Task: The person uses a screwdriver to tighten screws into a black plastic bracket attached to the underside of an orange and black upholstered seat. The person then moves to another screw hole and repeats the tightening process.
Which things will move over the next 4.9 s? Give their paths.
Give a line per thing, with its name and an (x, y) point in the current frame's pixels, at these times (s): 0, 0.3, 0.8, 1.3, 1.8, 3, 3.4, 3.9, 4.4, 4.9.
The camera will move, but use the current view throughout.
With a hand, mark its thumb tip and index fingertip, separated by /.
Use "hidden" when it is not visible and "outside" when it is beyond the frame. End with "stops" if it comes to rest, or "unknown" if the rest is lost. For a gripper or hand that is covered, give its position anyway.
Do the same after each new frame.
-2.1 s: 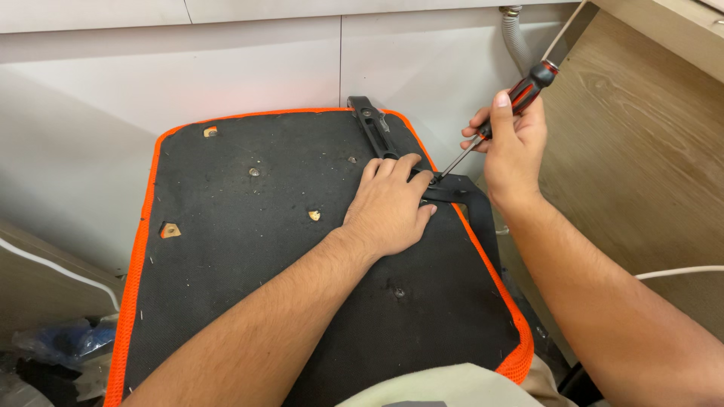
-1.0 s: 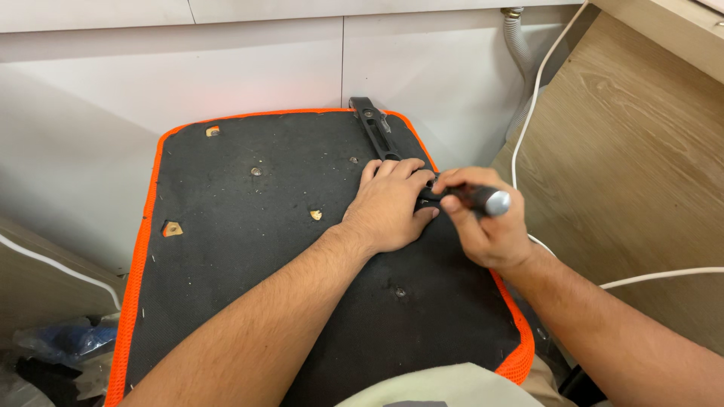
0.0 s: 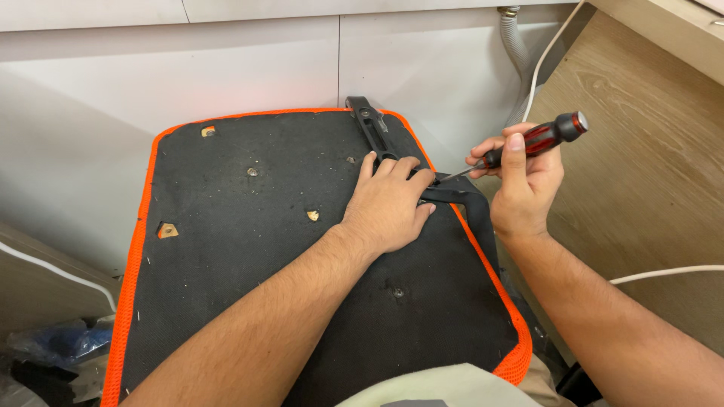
red and black screwdriver: (508, 153) (502, 161) (487, 167) (490, 178) (499, 127) (474, 119) (468, 118) (458, 115) (468, 115) (465, 111)
right hand: (516, 137)/(508, 132) (508, 147)/(503, 140) (469, 165)/(474, 154) (485, 172)/(486, 163) (500, 104)/(489, 114) (474, 96)/(468, 101) (468, 97)/(460, 101) (440, 109)/(460, 89) (492, 65)/(479, 51) (524, 56)/(471, 66)

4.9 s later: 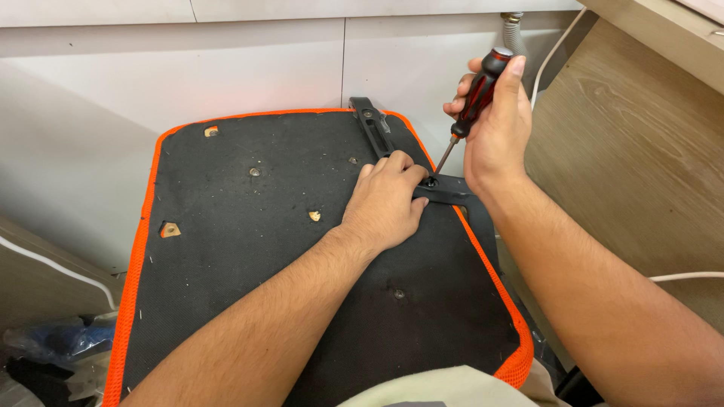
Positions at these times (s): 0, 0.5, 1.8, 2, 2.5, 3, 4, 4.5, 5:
red and black screwdriver: (468, 115) (468, 118) (482, 130) (490, 133) (509, 160) (513, 168) (512, 158) (513, 162) (507, 153)
right hand: (527, 62)/(475, 70) (533, 57)/(486, 74) (545, 74)/(507, 85) (554, 80)/(519, 90) (594, 131)/(556, 135) (583, 147)/(556, 152) (575, 128)/(557, 132) (567, 128)/(560, 141) (544, 111)/(542, 126)

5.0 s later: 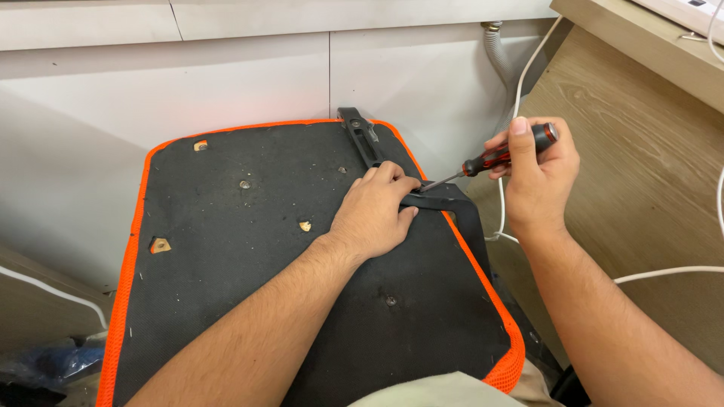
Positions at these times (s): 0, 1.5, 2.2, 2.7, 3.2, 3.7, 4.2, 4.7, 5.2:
red and black screwdriver: (486, 161) (487, 161) (494, 179) (493, 184) (484, 195) (483, 208) (487, 212) (486, 215) (510, 188)
left hand: (415, 211)/(416, 186) (421, 201)/(417, 185) (419, 202)/(415, 187) (420, 205)/(416, 186) (420, 203)/(416, 186) (423, 199)/(415, 185) (421, 195)/(420, 185) (421, 193)/(420, 189) (426, 190)/(416, 185)
right hand: (518, 121)/(518, 134) (498, 155)/(504, 144) (510, 177)/(512, 172) (488, 190)/(489, 180) (485, 197)/(485, 192) (483, 210)/(478, 208) (484, 207)/(486, 225) (479, 208)/(490, 230) (511, 187)/(507, 194)

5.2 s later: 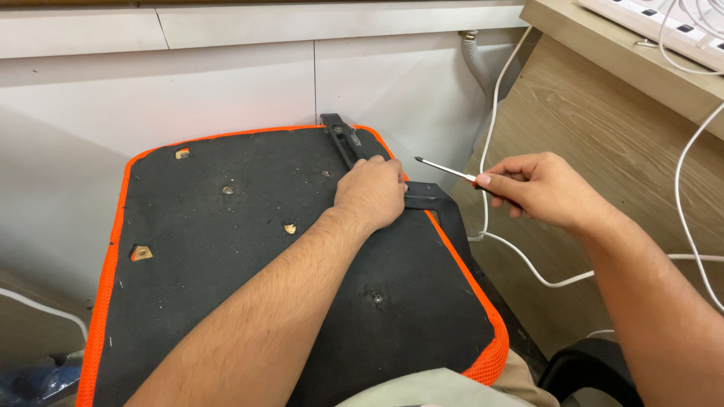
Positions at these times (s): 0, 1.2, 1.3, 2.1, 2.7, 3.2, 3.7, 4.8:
red and black screwdriver: (482, 182) (455, 170) (454, 172) (453, 172) (451, 171) (452, 170) (447, 172) (431, 175)
left hand: (404, 187)/(395, 183) (408, 188)/(392, 182) (408, 190)/(391, 186) (393, 182)/(392, 183) (404, 192)/(400, 187) (395, 192)/(392, 172) (409, 190)/(396, 173) (333, 119)/(328, 119)
right hand: (483, 181)/(480, 189) (445, 172)/(446, 187) (444, 174)/(447, 190) (452, 168)/(445, 185) (450, 170)/(444, 184) (449, 168)/(444, 184) (431, 185)/(439, 190) (421, 190)/(428, 181)

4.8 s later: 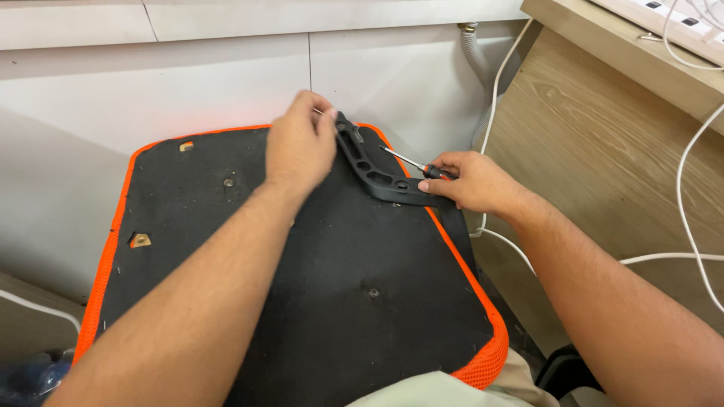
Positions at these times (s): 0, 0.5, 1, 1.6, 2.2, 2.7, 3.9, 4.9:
red and black screwdriver: (432, 172) (390, 170) (387, 169) (375, 157) (349, 168) (378, 166) (345, 129) (352, 150)
small metal screw: (318, 112) hidden hidden hidden hidden hidden (264, 177) (233, 171)
left hand: (332, 113)/(327, 114) (123, 138)/(126, 144) (127, 175)/(135, 179) (243, 144)/(235, 151) (287, 181)/(284, 182) (294, 189)/(285, 193) (268, 182)/(268, 177) (238, 177)/(234, 167)
right hand: (422, 187)/(428, 178) (381, 187)/(385, 174) (380, 187)/(382, 177) (373, 164)/(380, 168) (356, 171)/(371, 161) (412, 135)/(412, 142) (346, 103)/(361, 80) (353, 139)/(354, 123)

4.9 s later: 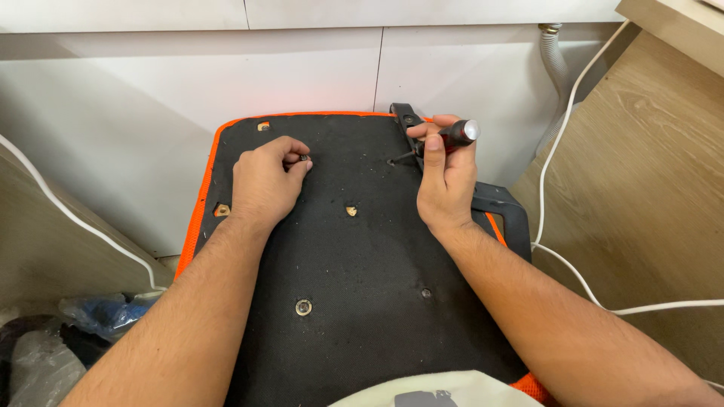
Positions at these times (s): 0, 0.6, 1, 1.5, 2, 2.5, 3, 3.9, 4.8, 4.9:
small metal screw: (304, 158) (268, 142) (280, 147) (340, 168) (302, 153) (299, 157) (300, 163) (300, 162) hidden hidden
left hand: (309, 164)/(306, 154) (269, 147)/(267, 140) (281, 152)/(280, 145) (343, 172)/(345, 165) (302, 159)/(301, 151) (298, 164)/(295, 155) (298, 160)/(293, 154) (295, 159)/(291, 158) (316, 164)/(313, 159) (334, 180)/(333, 175)
right hand: (434, 136)/(435, 119) (445, 136)/(444, 121) (429, 143)/(428, 128) (456, 134)/(453, 119) (468, 138)/(443, 127) (466, 137)/(442, 128) (464, 135)/(443, 129) (463, 134)/(444, 131) (438, 135)/(432, 132) (435, 138)/(430, 133)

